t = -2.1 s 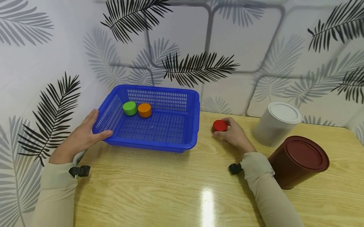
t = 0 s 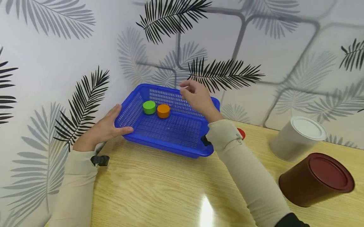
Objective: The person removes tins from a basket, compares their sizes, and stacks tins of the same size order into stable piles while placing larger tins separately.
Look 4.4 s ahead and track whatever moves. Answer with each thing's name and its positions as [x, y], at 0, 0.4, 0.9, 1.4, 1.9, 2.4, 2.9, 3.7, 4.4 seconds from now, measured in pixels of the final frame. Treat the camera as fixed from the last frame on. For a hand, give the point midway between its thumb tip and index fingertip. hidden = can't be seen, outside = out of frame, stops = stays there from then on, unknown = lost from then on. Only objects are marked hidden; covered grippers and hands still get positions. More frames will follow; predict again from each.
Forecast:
small orange tin: [164, 111] [164, 111] [163, 113] [165, 109] [168, 95] [173, 93] [179, 97] [204, 99] [243, 124]
right hand: [182, 90] [170, 102] [165, 114] [167, 108] [167, 95] [173, 93] [176, 96] [200, 98] [237, 120]

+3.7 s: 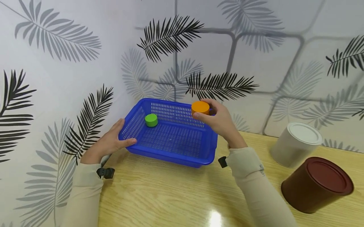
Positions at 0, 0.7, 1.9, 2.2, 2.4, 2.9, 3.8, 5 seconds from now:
small orange tin: [200, 109] [241, 132] [240, 137] [240, 137] [240, 137] [240, 137] [242, 135] [242, 135]
right hand: [197, 109] [235, 128] [235, 135] [235, 135] [235, 135] [234, 139] [240, 127] [190, 95]

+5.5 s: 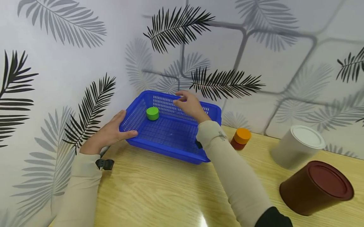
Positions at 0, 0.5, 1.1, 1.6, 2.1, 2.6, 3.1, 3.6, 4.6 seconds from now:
small green tin: [152, 113] [152, 113] [150, 116] [150, 109] [173, 84] [252, 111] [250, 126] [247, 128] [244, 129]
right hand: [176, 99] [162, 108] [153, 117] [152, 109] [173, 87] [245, 109] [245, 124] [242, 126] [248, 139]

